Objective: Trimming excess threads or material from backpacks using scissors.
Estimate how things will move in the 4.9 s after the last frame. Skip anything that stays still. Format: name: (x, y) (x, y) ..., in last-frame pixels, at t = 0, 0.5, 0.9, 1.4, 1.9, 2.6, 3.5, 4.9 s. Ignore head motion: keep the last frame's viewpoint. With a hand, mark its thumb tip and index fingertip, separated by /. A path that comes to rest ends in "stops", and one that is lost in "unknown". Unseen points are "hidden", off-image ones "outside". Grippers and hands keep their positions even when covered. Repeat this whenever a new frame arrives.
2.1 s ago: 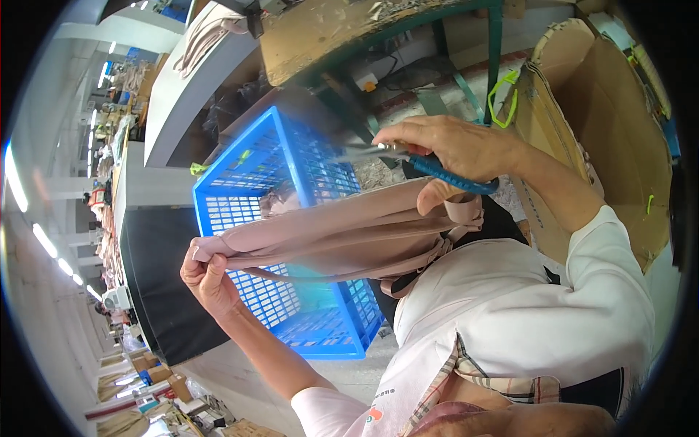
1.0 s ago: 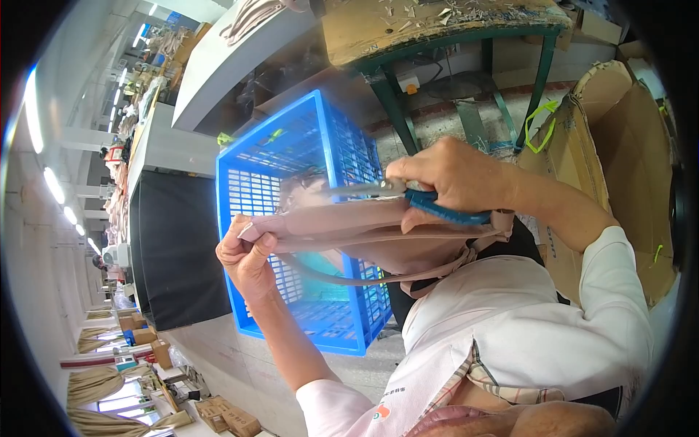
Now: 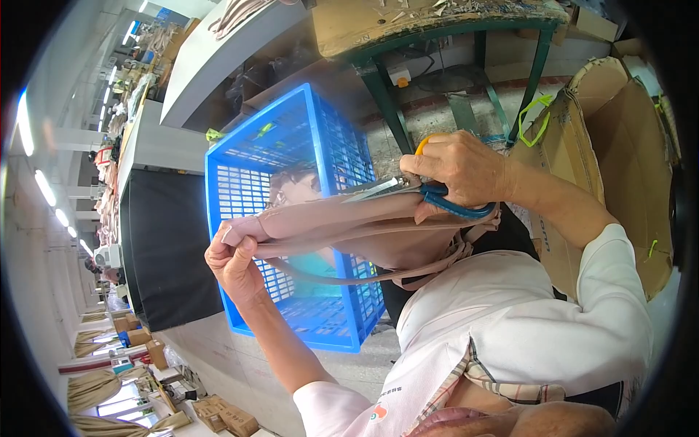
pink backpack: (366, 229) (364, 231) (368, 230) (377, 227) (372, 226) (359, 212) (399, 208) (399, 227)
scissors with blue and yellow handles: (413, 185) (404, 184) (403, 189) (409, 183) (404, 189) (444, 146) (510, 167) (427, 173)
left hand: (249, 242)/(241, 229) (257, 245)/(248, 237) (257, 245)/(249, 237) (266, 232)/(258, 226) (268, 232)/(259, 225) (230, 201)/(229, 197) (258, 169)/(260, 162) (338, 214)/(328, 194)
right hand: (418, 222)/(418, 170) (423, 235)/(402, 170) (417, 231)/(408, 175) (425, 237)/(407, 174) (417, 235)/(401, 177) (442, 188)/(426, 160) (504, 195)/(483, 175) (427, 208)/(428, 161)

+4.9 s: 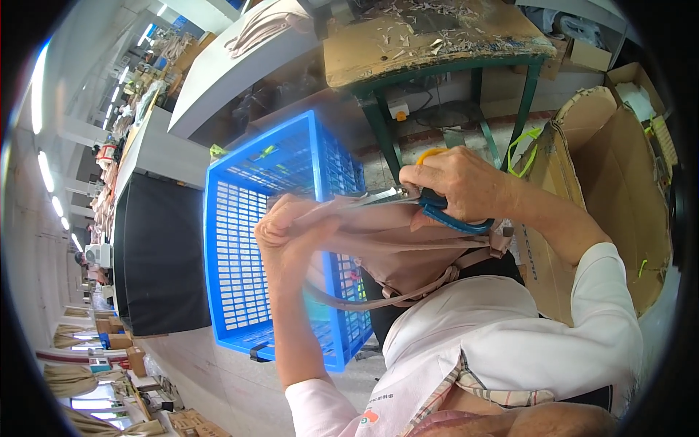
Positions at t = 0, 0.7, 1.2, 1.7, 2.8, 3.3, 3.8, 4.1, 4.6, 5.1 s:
pink backpack: (388, 243) (389, 240) (401, 232) (405, 216) (413, 109) (418, 105) (425, 111) (433, 154) (385, 119) (358, 74)
scissors with blue and yellow handles: (415, 196) (415, 184) (416, 175) (436, 149) (488, 75) (490, 72) (517, 121) (506, 155) (539, 106) (482, 56)
left hand: (334, 228)/(326, 209) (348, 219)/(340, 207) (361, 211)/(349, 202) (360, 192)/(349, 183) (378, 15)/(376, 19) (385, 10)/(382, 12) (340, 51)/(322, 42) (366, 155)/(383, 156) (315, 143)/(316, 135) (314, 46)/(307, 48)
right hand: (413, 226)/(417, 185) (416, 214)/(416, 175) (422, 189)/(411, 153) (442, 187)/(433, 142) (468, 80)/(458, 76) (470, 76)/(458, 72) (495, 137)/(482, 117) (492, 175)/(475, 141) (531, 117)/(519, 86) (461, 61)/(452, 50)

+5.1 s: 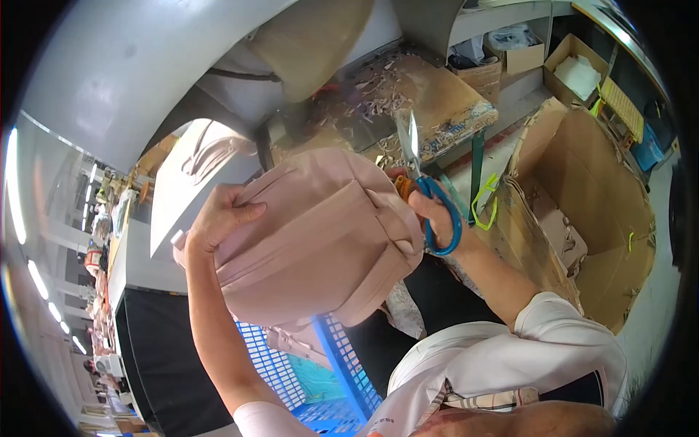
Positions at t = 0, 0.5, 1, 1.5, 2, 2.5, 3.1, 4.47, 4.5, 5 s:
pink backpack: (311, 238) (310, 203) (308, 197) (318, 194) (349, 229) (352, 266) (350, 270) (325, 340) (327, 336) (350, 318)
scissors with blue and yellow handles: (419, 180) (412, 172) (411, 167) (423, 175) (455, 182) (433, 201) (422, 205) (379, 259) (385, 255) (445, 226)
left hand: (264, 211)/(259, 208) (275, 166)/(268, 156) (275, 158)/(268, 145) (292, 156)/(282, 143) (307, 223)/(301, 218) (305, 269)/(299, 266) (302, 274)/(302, 270) (245, 352)/(244, 339) (252, 349)/(249, 336) (271, 330)/(269, 318)
right hand: (400, 201)/(390, 179) (391, 181)/(387, 180) (389, 181)/(386, 178) (400, 185)/(395, 179) (441, 205)/(437, 180) (437, 219)/(425, 177) (429, 242)/(421, 194) (377, 301)/(345, 265) (383, 295)/(351, 260) (435, 267)/(428, 213)

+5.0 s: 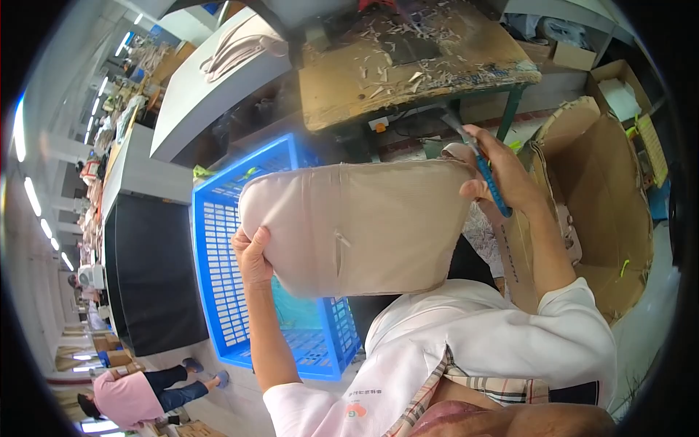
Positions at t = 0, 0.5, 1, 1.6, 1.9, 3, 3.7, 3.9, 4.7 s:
pink backpack: (355, 227) (353, 210) (396, 134) (403, 126) (402, 124) (371, 127) (337, 135) (342, 129) (337, 122)
scissors with blue and yellow handles: (477, 155) (453, 138) (506, 101) (510, 98) (505, 91) (505, 101) (477, 90) (469, 82) (453, 49)
left hand: (264, 228)/(264, 216) (253, 198)/(258, 186) (320, 44)/(312, 52) (337, 36)/(328, 39) (327, 42)/(322, 46) (271, 60)/(271, 68) (226, 107)/(232, 111) unknown
right hand: (458, 193)/(462, 138) (444, 178)/(435, 141) (487, 119)/(484, 102) (491, 115)/(488, 100) (489, 108)/(482, 95) (488, 127)/(480, 97) (461, 88)/(452, 85) (447, 94)/(446, 83) (426, 63)/(432, 55)

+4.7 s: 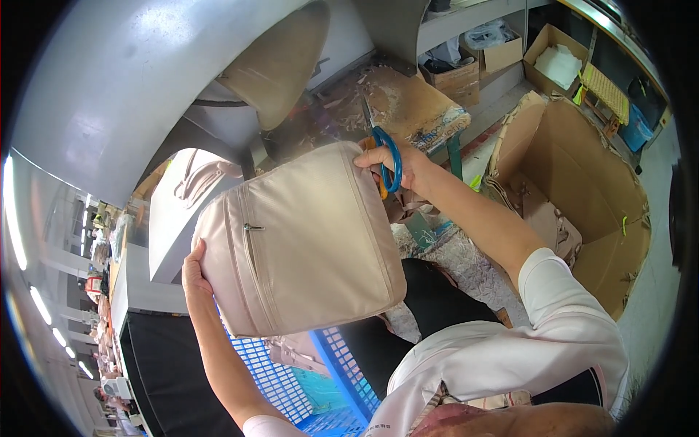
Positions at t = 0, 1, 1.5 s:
pink backpack: (300, 240) (351, 310) (301, 301)
scissors with blue and yellow handles: (377, 137) (258, 291) (400, 278)
left hand: (202, 238)/(210, 241) (305, 330)/(288, 306) (217, 349)/(226, 329)
right hand: (357, 164)/(361, 150) (283, 294)/(256, 278) (397, 304)/(382, 271)

